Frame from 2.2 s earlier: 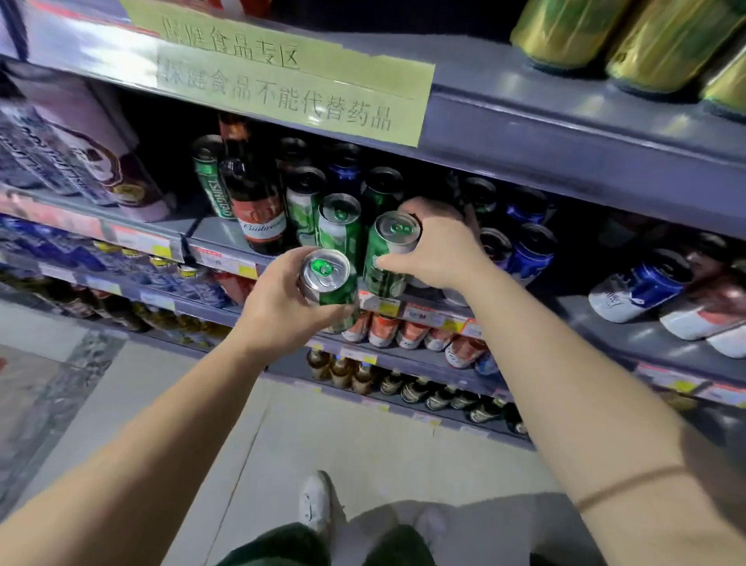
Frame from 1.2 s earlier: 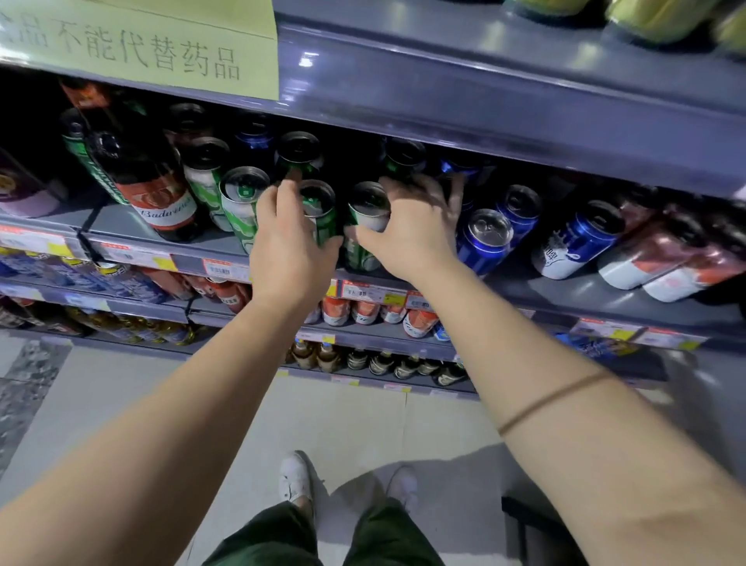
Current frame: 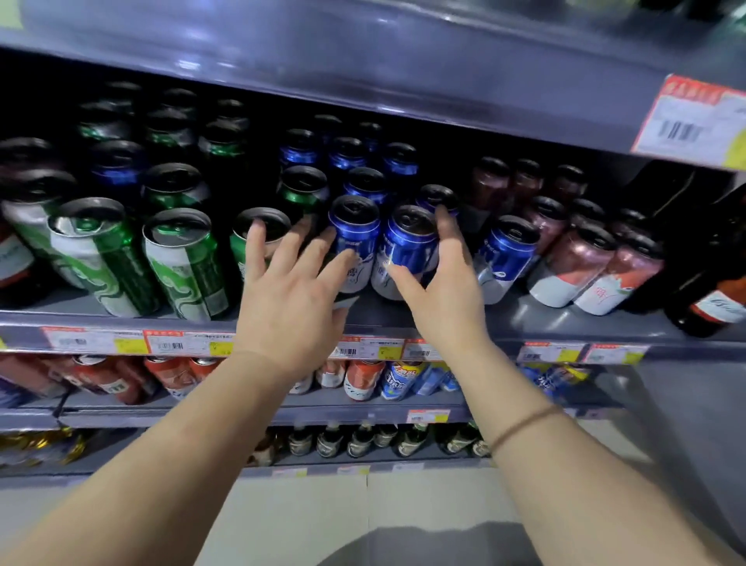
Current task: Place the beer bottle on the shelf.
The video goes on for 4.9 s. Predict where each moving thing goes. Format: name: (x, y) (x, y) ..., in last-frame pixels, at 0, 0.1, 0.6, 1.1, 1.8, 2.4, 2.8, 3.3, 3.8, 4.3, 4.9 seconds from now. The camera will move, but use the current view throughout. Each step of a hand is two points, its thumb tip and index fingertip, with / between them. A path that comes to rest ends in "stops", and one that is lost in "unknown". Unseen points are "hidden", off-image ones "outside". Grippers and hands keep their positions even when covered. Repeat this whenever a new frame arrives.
green and white beer can: (302, 194) (302, 194) (302, 194) (302, 194) (227, 203) (234, 197) stops
blue and white can: (502, 257) (502, 251) (459, 235) (457, 211) stops
blue and white can: (117, 167) (117, 167) (117, 167) (117, 167) (117, 167) (117, 167) (116, 164) (88, 125) (346, 245) (457, 263) (451, 264)
left hand: (334, 307)/(335, 253) (336, 305)/(331, 266) (295, 308)/(287, 282) (191, 312)/(146, 251) (126, 311)/(75, 251) (147, 282)/(59, 208) (128, 293)/(69, 212) (124, 273)/(22, 194) (291, 301)/(227, 221) (401, 321)/(373, 267) (16, 268)/outside
right hand: (394, 260)/(437, 206) (441, 272)/(482, 251) (426, 273)/(466, 255) (304, 204)/(317, 146) (217, 211)/(229, 174) (158, 163)/(174, 131) (104, 200)/(96, 123) (73, 139)/(101, 115) (339, 287)/(400, 228) (450, 253)/(469, 229) (99, 279)/(88, 234)

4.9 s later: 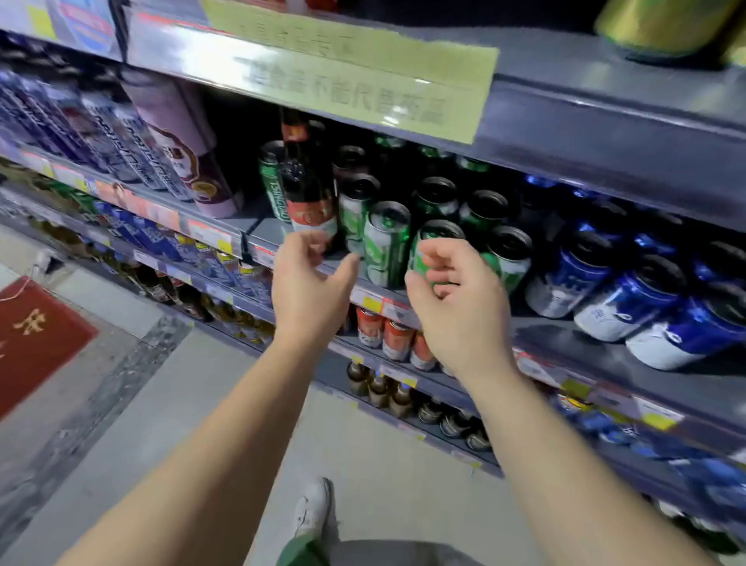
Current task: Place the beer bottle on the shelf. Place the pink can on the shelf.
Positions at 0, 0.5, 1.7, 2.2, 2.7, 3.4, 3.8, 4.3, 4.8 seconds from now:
brown Budweiser bottle: (307, 187) (310, 194) (199, 178) (300, 294) outside outside outside outside outside
pink and white can: (350, 163) hidden (298, 187) (394, 279) outside outside outside stops
left hand: (355, 250)/(328, 237) (321, 159)/(300, 133) (181, 163)/(159, 132) (308, 281)/(289, 238) outside outside outside outside outside
right hand: (408, 275)/(414, 245) (348, 205)/(353, 189) (266, 199)/(293, 155) (353, 305)/(402, 236) outside outside outside outside outside

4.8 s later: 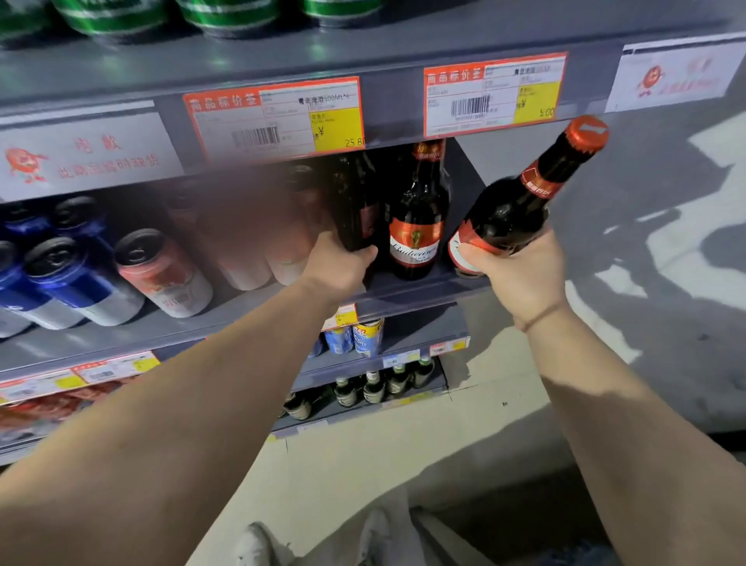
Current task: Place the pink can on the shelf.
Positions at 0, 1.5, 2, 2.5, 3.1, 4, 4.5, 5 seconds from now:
brown Budweiser bottle: (513, 210) (472, 188) (464, 195) (449, 198) (447, 191) (450, 200) stops
brown Budweiser bottle: (417, 216) (417, 216) (398, 210) (388, 207) (385, 204) (392, 206) stops
dark glass bottle: (356, 210) (369, 207) (362, 194) hidden hidden hidden hidden hidden
pink and white can: (163, 273) (163, 273) (163, 273) (163, 273) (163, 273) (163, 273) (166, 268) (195, 260)
left hand: (374, 244)/(362, 231) (386, 259)/(370, 216) (415, 255)/(386, 238) (400, 250)/(375, 234) (408, 257)/(380, 230) (298, 273)/(276, 259) (178, 282)/(137, 256) (202, 283)/(141, 221)
right hand: (456, 240)/(495, 209) (445, 218)/(473, 186) (436, 246)/(475, 201) (429, 253)/(454, 212) (426, 252)/(435, 209) (309, 284)/(320, 252) (210, 258)/(228, 202) (203, 238)/(226, 172)

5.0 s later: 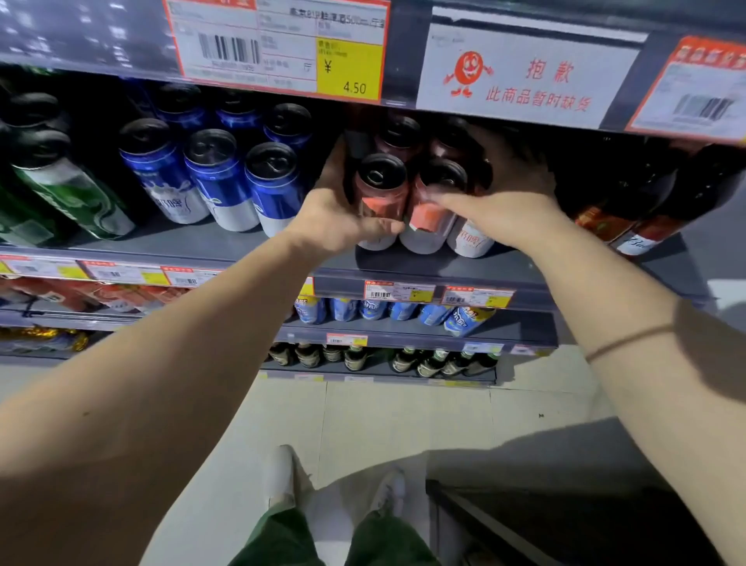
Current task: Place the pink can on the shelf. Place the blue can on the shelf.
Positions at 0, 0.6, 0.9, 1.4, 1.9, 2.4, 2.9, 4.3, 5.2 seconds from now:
pink and white can: (476, 228) (476, 229) (476, 229) (476, 229) (476, 229) (485, 212) (487, 208) (475, 206) (469, 221)
left hand: (401, 229)/(345, 146) (395, 231)/(368, 177) (391, 233)/(364, 182) (396, 234)/(378, 186) (393, 236)/(357, 157) (397, 235)/(362, 169) (395, 238)/(369, 176) (383, 234)/(359, 197) (375, 224)/(353, 198)
right hand: (427, 184)/(461, 119) (375, 180)/(404, 122) (368, 184)/(392, 126) (373, 155)/(385, 132) (376, 157)/(386, 117) (477, 187)/(531, 149) (459, 229)/(516, 155) (443, 230)/(504, 198) (407, 139)/(425, 100)

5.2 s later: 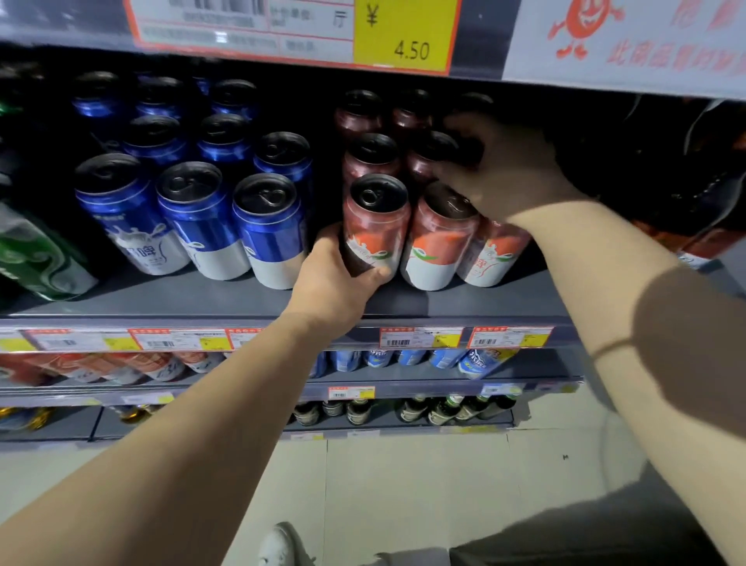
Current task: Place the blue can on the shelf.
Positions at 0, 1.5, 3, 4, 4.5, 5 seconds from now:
blue and white can: (272, 231) (272, 231) (272, 231) (272, 231) (255, 233) (145, 259)
pink and white can: (375, 226) (382, 242) (383, 231) (301, 232) stops
pink and white can: (494, 245) (494, 245) (501, 236) (472, 241) stops
left hand: (388, 260)/(360, 233) (402, 285)/(357, 246) (393, 271)/(350, 239) (129, 273)/(69, 223) (167, 258)/(130, 224) (160, 273)/(117, 252)
right hand: (424, 160)/(437, 120) (445, 224)/(442, 177) (474, 273)/(505, 243) (226, 273)/(305, 228) (243, 262)/(311, 240) (178, 205)/(209, 165)

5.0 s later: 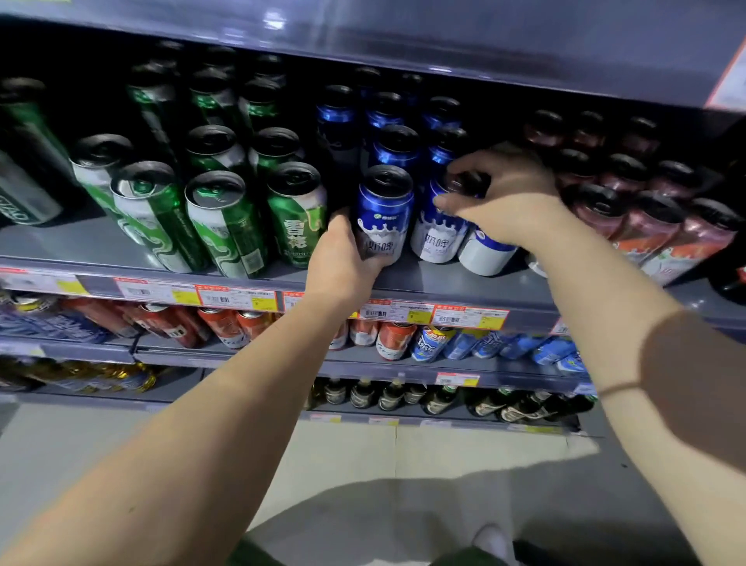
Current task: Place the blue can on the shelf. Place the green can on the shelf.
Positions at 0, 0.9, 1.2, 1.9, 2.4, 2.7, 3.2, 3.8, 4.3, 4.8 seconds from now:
blue and white can: (384, 214) (381, 213) (383, 213) (384, 217) (384, 213) (390, 209) (385, 211) (372, 211) (355, 230) (359, 201)
blue and white can: (490, 247) (490, 247) (509, 224) (498, 230) (502, 231) (490, 234) stops
left hand: (392, 254)/(360, 234) (394, 252)/(356, 237) (395, 251)/(355, 236) (398, 253)/(357, 236) (400, 249)/(360, 228) (426, 226)/(368, 157) (398, 245)/(371, 234) (388, 244)/(358, 234) (363, 254)/(333, 223) (171, 230)/(138, 245)
right hand: (434, 199)/(448, 168) (487, 230)/(539, 217) (467, 246)/(514, 242) (465, 263)/(503, 230) (470, 253)/(513, 221) (480, 143)/(510, 104) (385, 164)/(398, 134) (395, 147)/(391, 126) (317, 159)/(310, 126) (201, 221)/(216, 137)

